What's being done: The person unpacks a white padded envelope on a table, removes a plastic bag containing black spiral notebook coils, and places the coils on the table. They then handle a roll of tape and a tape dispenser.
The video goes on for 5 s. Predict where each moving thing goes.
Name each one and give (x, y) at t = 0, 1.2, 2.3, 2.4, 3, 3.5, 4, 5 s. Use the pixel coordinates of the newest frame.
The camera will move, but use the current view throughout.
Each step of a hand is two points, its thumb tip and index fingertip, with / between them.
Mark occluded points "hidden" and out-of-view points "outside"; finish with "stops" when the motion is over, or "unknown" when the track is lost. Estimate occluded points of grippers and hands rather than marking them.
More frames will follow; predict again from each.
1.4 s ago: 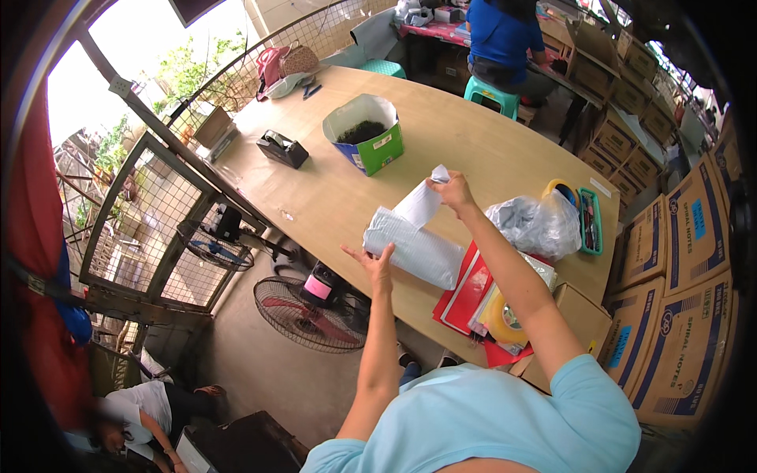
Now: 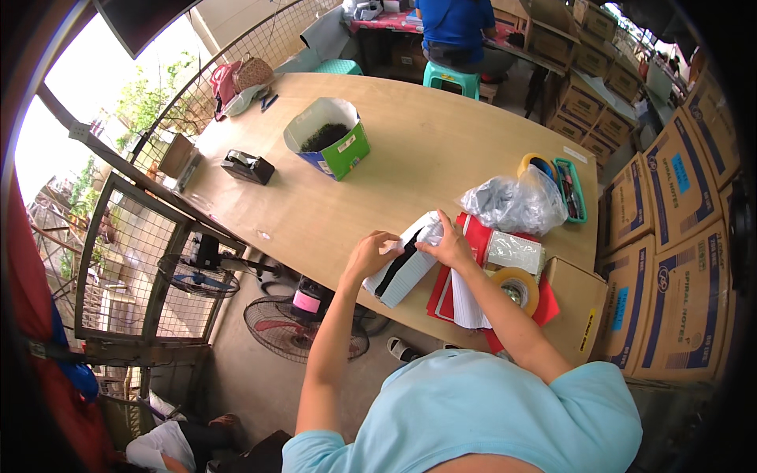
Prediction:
white paper wrapper: (403, 259) (407, 246) (402, 231) (401, 230) (398, 207) (398, 211) (396, 209) (447, 116)
bundle of black spiral coils: (399, 263) (420, 265) (412, 268) (416, 265) (410, 243) (408, 244) (408, 244) (408, 250)
left hand: (400, 252)/(395, 242) (428, 258)/(416, 240) (426, 289)/(417, 250) (432, 291)/(410, 240) (420, 272)/(406, 223) (417, 275)/(398, 229) (421, 276)/(400, 226) (414, 273)/(393, 227)
right hand: (416, 248)/(442, 210) (422, 237)/(428, 218) (424, 210)/(436, 208) (423, 211)/(436, 208) (425, 192)/(434, 188) (487, 143)/(482, 143) (416, 207)/(426, 201) (489, 121)/(496, 117)

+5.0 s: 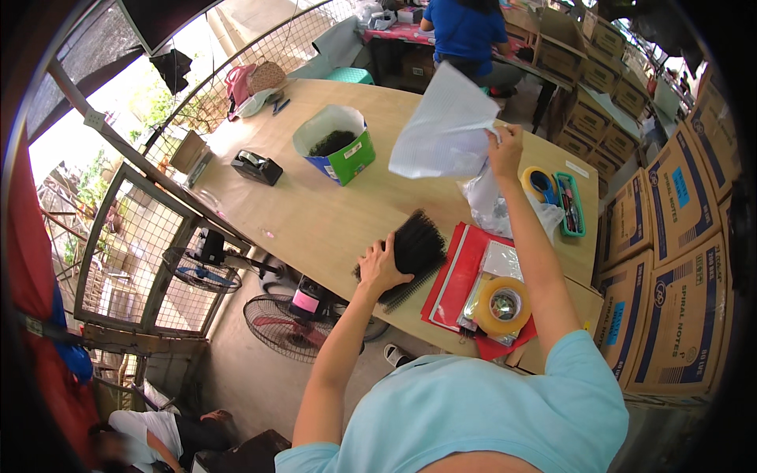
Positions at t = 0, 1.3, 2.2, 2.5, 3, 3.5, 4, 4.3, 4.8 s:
white paper wrapper: (445, 128) (587, 218) (571, 221) (569, 226) (549, 248) (554, 289) (505, 304) (520, 279) (486, 314)
left hand: (410, 279)/(392, 233) (414, 216)/(400, 186) (438, 209)/(421, 161) (568, 277)/(560, 198) (555, 248)/(531, 236) (544, 316)/(534, 299) (498, 337)/(516, 328) (526, 338)/(530, 333) (499, 363)/(512, 356)
right hand: (487, 133)/(494, 130) (634, 250)/(633, 235) (619, 233)/(613, 237) (635, 215)/(601, 220) (568, 261)/(547, 238) (553, 262)/(533, 224) (465, 291)/(478, 306) (480, 266)/(480, 287) (454, 312)/(464, 329)

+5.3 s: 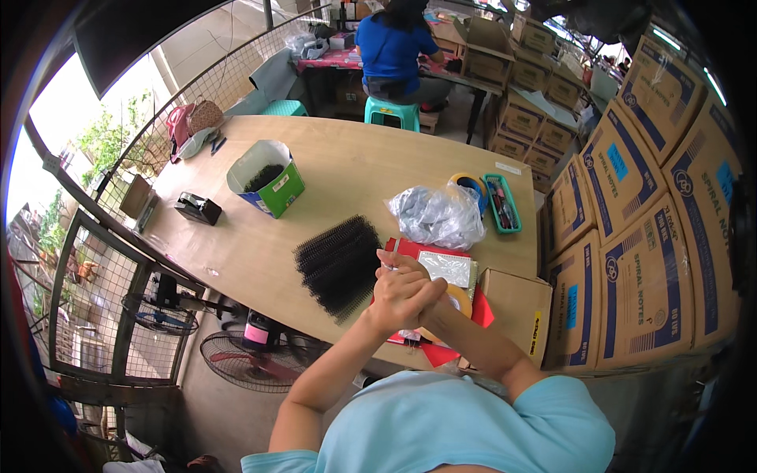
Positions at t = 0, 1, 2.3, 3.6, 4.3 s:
white paper wrapper: (394, 270) (497, 237) (507, 257) hidden hidden
clear plastic bag of crumpled paper: (436, 215) (440, 213) (487, 246) (500, 260) (482, 236)
blue tape dispenser with tape roll: (468, 189) (468, 189) (468, 189) (465, 198) (429, 184)
left hand: (440, 297)/(443, 285) (434, 236)/(442, 213) (510, 312)/(515, 282) (463, 217)/(461, 205) (439, 204)/(432, 190)
right hand: (398, 250)/(392, 270) (490, 216)/(478, 228) (500, 238)/(496, 235) (504, 241)/(494, 235) (488, 223)/(474, 221)

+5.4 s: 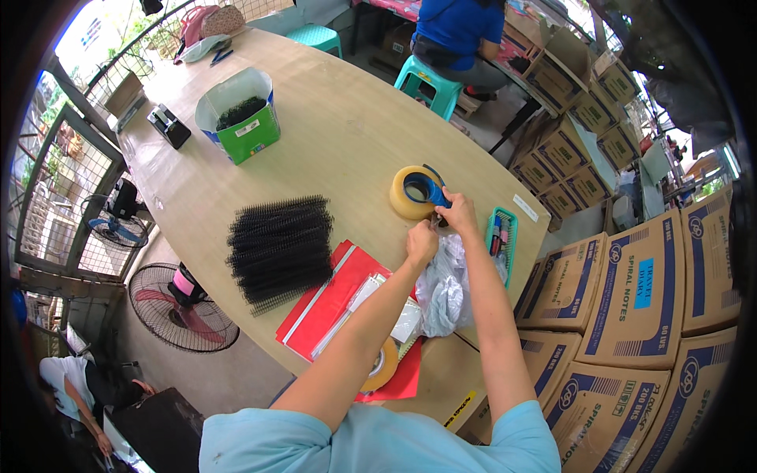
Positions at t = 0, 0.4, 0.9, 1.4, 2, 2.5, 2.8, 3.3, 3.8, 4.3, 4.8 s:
blue tape dispenser with tape roll: (420, 193) (418, 192) (419, 194) (410, 199) (412, 198) (414, 201) (406, 202) (407, 205) (404, 215) stops
left hand: (433, 225)/(430, 229) (429, 227)/(428, 232) (428, 234)/(425, 238) (437, 238)/(432, 240) (439, 237)/(438, 239) (441, 255)/(442, 253) (431, 254)/(432, 254) (428, 258)/(431, 250) (369, 306)/(373, 284) (295, 373)/(297, 351) (292, 374)/(292, 360)
right hand: (437, 209)/(444, 188) (436, 208)/(443, 187) (436, 208)/(444, 187) (435, 220)/(449, 185) (444, 209)/(452, 179) (447, 205)/(454, 175) (439, 206)/(449, 176) (449, 207)/(470, 187) (470, 199)/(488, 185) (465, 240)/(479, 228) (396, 226)/(402, 218)

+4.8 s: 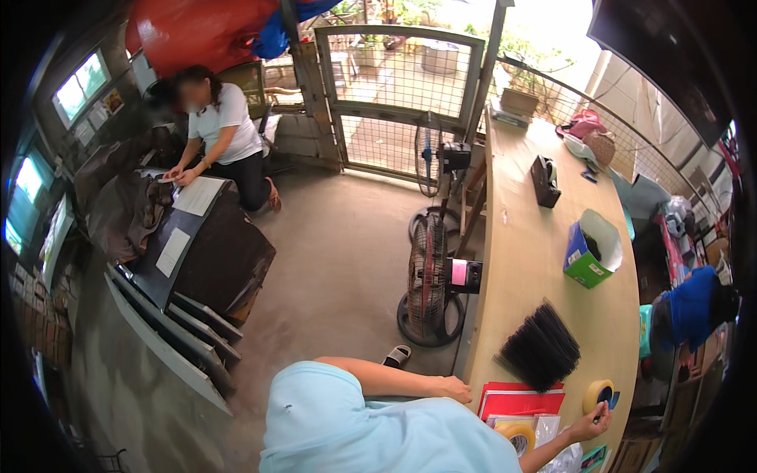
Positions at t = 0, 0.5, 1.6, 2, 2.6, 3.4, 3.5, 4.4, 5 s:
left hand: (454, 407)/(462, 400) (452, 405)/(461, 397) (448, 407)/(455, 399) (535, 427)/(551, 418) unknown
right hand: (604, 404)/(606, 403) (605, 384)/(607, 382) (603, 383)/(604, 380) (609, 363)/(611, 359) (557, 351)/(560, 339) (555, 349)/(557, 336) (556, 348)/(558, 336) (564, 348)/(566, 334) (608, 365)/(614, 355)

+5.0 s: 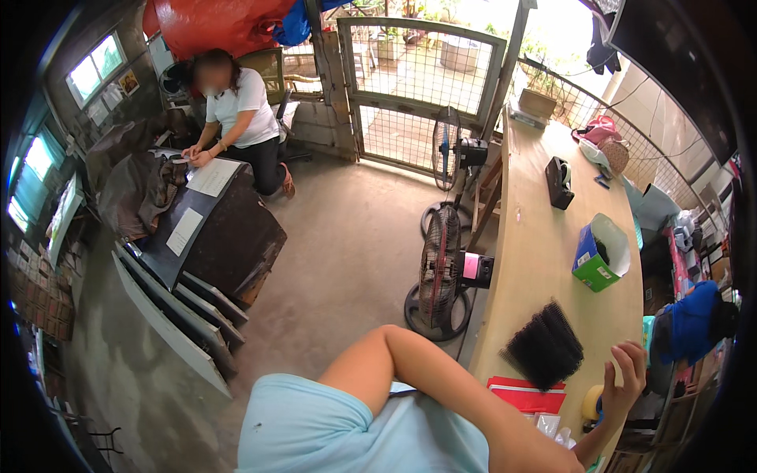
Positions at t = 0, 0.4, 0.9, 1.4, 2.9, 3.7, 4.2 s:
bundle of black spiral coils: (544, 346) (544, 346) (544, 346) (545, 345) (555, 337) (563, 333) (565, 332)
left hand: outside (473, 392)/(505, 372) (498, 392)/(521, 376) (568, 307)/(563, 303) (547, 367)/(536, 340) (526, 357)/(529, 327) (525, 355)/(531, 327)
right hand: (612, 361)/(618, 352) (625, 429)/(628, 410) (564, 471)/(575, 466) (538, 366)/(527, 366) (579, 334)/(575, 336) (580, 333)/(585, 334) (590, 335)/(595, 331)

